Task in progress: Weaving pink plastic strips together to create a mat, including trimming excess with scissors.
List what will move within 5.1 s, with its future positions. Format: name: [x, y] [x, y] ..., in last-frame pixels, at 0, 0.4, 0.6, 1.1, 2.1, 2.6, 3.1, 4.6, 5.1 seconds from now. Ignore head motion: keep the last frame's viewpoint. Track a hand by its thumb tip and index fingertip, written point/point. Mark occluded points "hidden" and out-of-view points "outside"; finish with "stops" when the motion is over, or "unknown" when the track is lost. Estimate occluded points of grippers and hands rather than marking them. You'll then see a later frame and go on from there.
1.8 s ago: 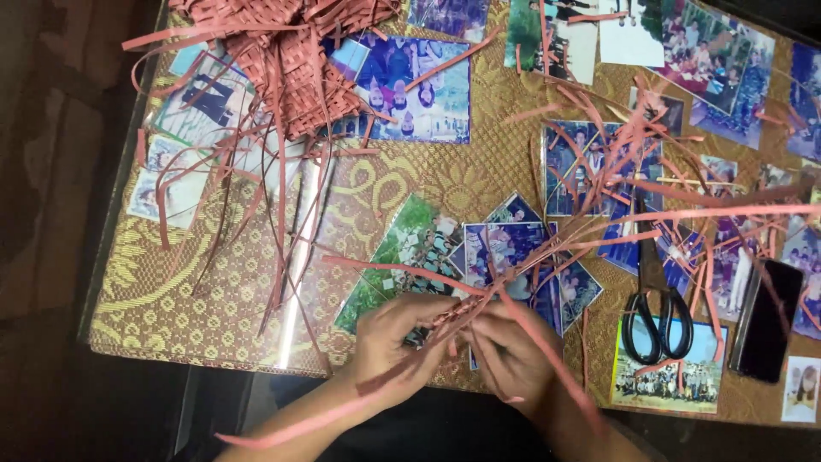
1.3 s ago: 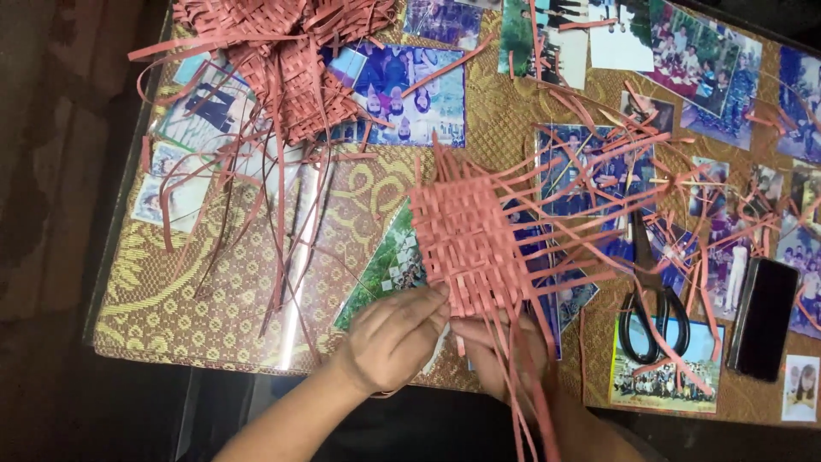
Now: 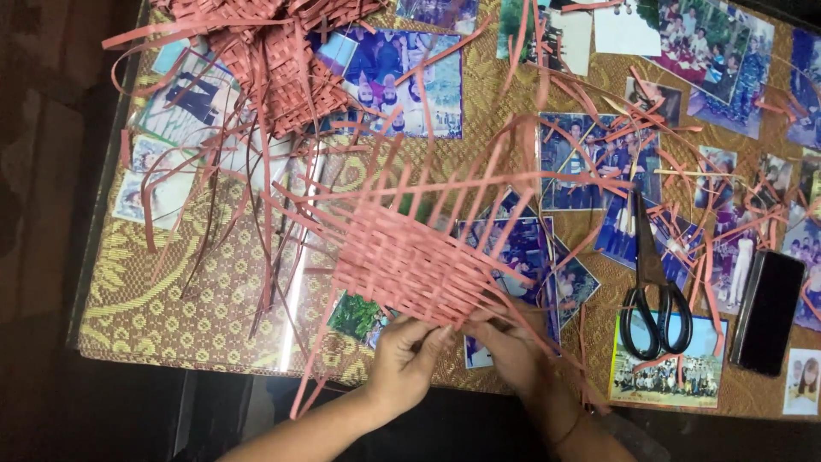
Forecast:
pink woven mat with loose strip ends: [410, 266] [401, 261] [407, 263] [412, 275] [401, 280] [397, 291] [399, 292] [397, 287] [400, 283]
left hand: [449, 331]/[455, 336] [443, 326]/[445, 321] [431, 318]/[443, 333] [449, 327]/[437, 353] [431, 317]/[442, 346] [429, 326]/[414, 374] [433, 325]/[411, 376] [428, 318]/[446, 322] [428, 329]/[440, 314]
right hand: [461, 323]/[459, 324] [458, 326]/[448, 320] [461, 327]/[454, 323] [457, 333]/[463, 335] [467, 330]/[460, 327] [458, 319]/[461, 318] [455, 316]/[463, 325] [452, 313]/[466, 316] [443, 325]/[468, 330]

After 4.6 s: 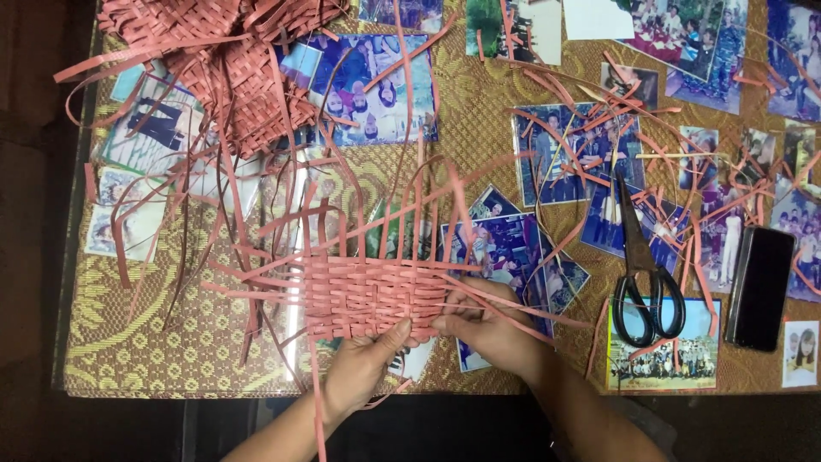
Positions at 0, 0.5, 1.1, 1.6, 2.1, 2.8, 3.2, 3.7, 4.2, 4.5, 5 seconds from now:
left hand: [408, 326]/[428, 328] [410, 337]/[423, 319] [414, 332]/[431, 351] [415, 332]/[432, 345] [405, 329]/[414, 351] [411, 334]/[372, 376] [415, 336]/[387, 381] [411, 334]/[418, 365] [416, 336]/[421, 364] [417, 342]/[425, 348] [413, 347]/[422, 356]
right hand: [432, 319]/[445, 322] [423, 333]/[449, 336] [438, 341]/[431, 328] [437, 333]/[435, 334] [435, 336]/[443, 350] [437, 332]/[451, 345] [435, 339]/[427, 334] [435, 338]/[439, 352] [436, 333]/[438, 349] [436, 334]/[421, 326] [441, 336]/[442, 291]

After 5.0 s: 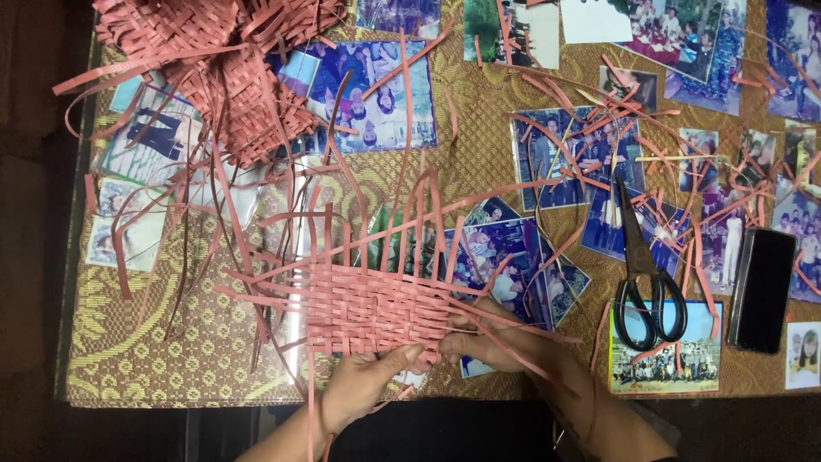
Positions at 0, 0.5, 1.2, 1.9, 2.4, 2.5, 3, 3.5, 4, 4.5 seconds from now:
left hand: [414, 355]/[423, 363] [407, 353]/[366, 394] [408, 349]/[425, 359] [409, 347]/[419, 362] [409, 351]/[394, 394] [405, 348]/[386, 391] [400, 343]/[412, 366] [404, 347]/[416, 353] [401, 348]/[407, 376] [403, 353]/[411, 359]
right hand: [442, 344]/[442, 297] [440, 349]/[418, 315] [428, 340]/[417, 321] [439, 338]/[434, 337] [435, 337]/[450, 352] [435, 343]/[442, 338] [445, 328]/[439, 318] [437, 343]/[429, 338] stops

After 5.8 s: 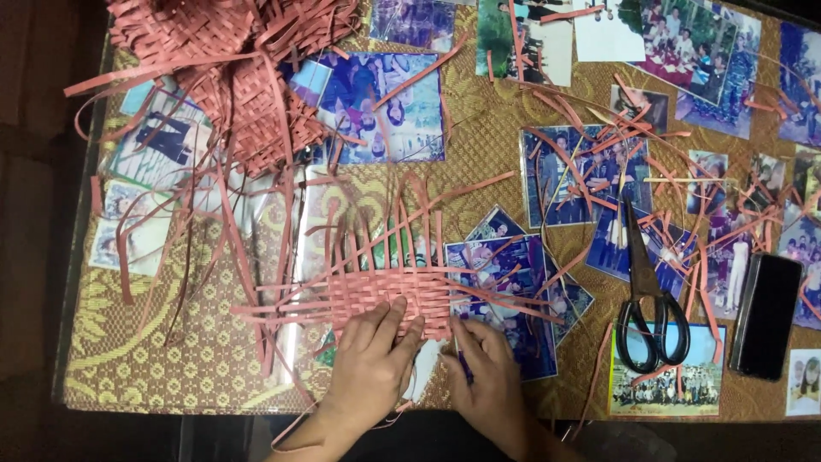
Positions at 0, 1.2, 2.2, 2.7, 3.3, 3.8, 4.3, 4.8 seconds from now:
pink woven mat with loose strip ends: [389, 303] [385, 310] [363, 355] [409, 408] [368, 316] [385, 273] stops
left hand: [414, 346]/[419, 321] [416, 349]/[416, 328] [398, 382]/[410, 360] [418, 412]/[417, 379] [411, 298]/[417, 281] [451, 378]/[426, 309] [408, 411]/[409, 367] [312, 397]/[296, 382]
right hand: [445, 356]/[454, 315] [445, 344]/[442, 314] [455, 380]/[452, 370] outside/[498, 447] [489, 317]/[472, 303] [574, 304]/[601, 269] [419, 344]/[417, 285] [422, 343]/[424, 287]

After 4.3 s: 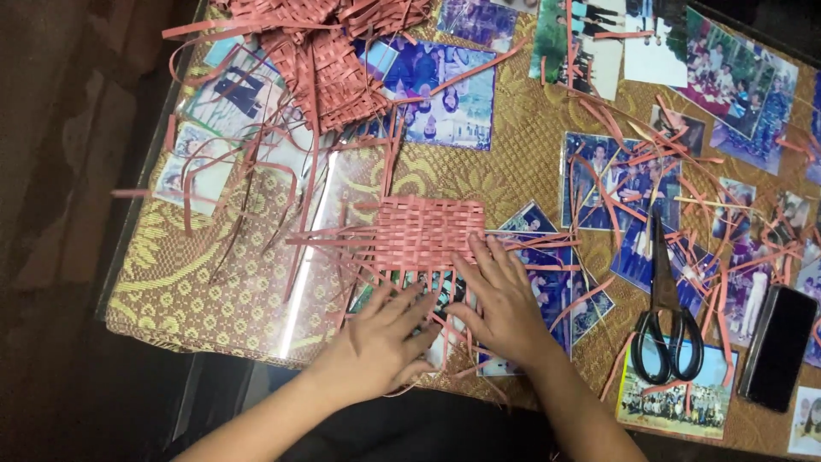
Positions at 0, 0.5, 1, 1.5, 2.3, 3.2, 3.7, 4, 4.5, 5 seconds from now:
pink woven mat with loose strip ends: [430, 234] [433, 233] [436, 228] [436, 228] [441, 232] [467, 111] [449, 143] [441, 198] [392, 198] [393, 194]
left hand: [432, 367]/[438, 327] [349, 335]/[335, 321] [405, 322]/[428, 291] [397, 331]/[417, 312] [425, 233]/[429, 217] [456, 160]/[435, 181] [466, 183]/[456, 189] [470, 247]/[462, 232] [426, 240]/[424, 224] [423, 224]/[398, 185]
right hand: [448, 309]/[453, 253] [451, 309]/[460, 256] [468, 327]/[466, 299] [470, 324]/[468, 297] [559, 318]/[560, 300] [554, 338]/[571, 323] [516, 300]/[537, 258] [527, 255]/[529, 246] [639, 250]/[638, 254] [681, 295]/[693, 289]

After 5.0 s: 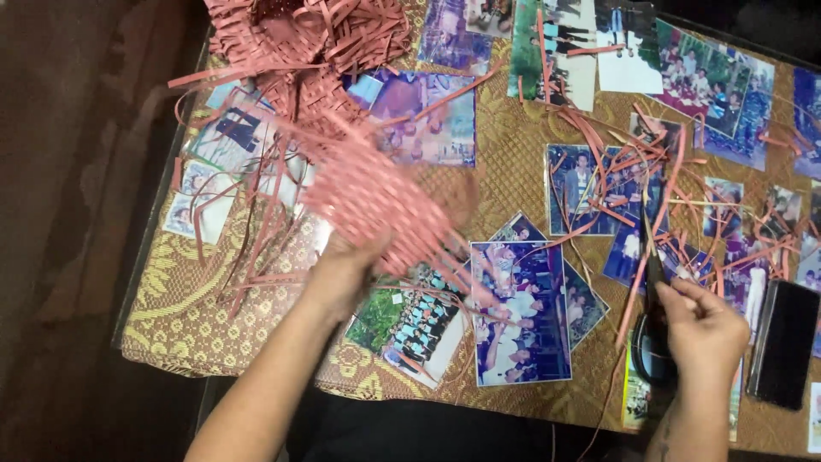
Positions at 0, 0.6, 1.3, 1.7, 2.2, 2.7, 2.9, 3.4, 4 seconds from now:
pink woven mat with loose strip ends: [375, 208] [406, 257] [386, 258] [389, 253] [369, 251] [376, 251] stops
black scissors: [655, 293] [666, 300] [701, 309] [651, 355] [558, 330] [507, 333] stops
left hand: [396, 233]/[377, 199] [419, 290]/[425, 276] [402, 281]/[400, 249] [407, 276]/[397, 237] [382, 272]/[386, 248] [390, 273]/[390, 269] [390, 269]/[389, 227] [390, 269]/[391, 238] [395, 271]/[398, 253]
right hand: [662, 290]/[674, 283] [668, 327]/[673, 320] [692, 348]/[741, 324] [630, 396]/[610, 371] [570, 321]/[547, 354] [525, 357]/[507, 367] [516, 351]/[489, 351] [505, 365]/[495, 360] [515, 361]/[505, 366]

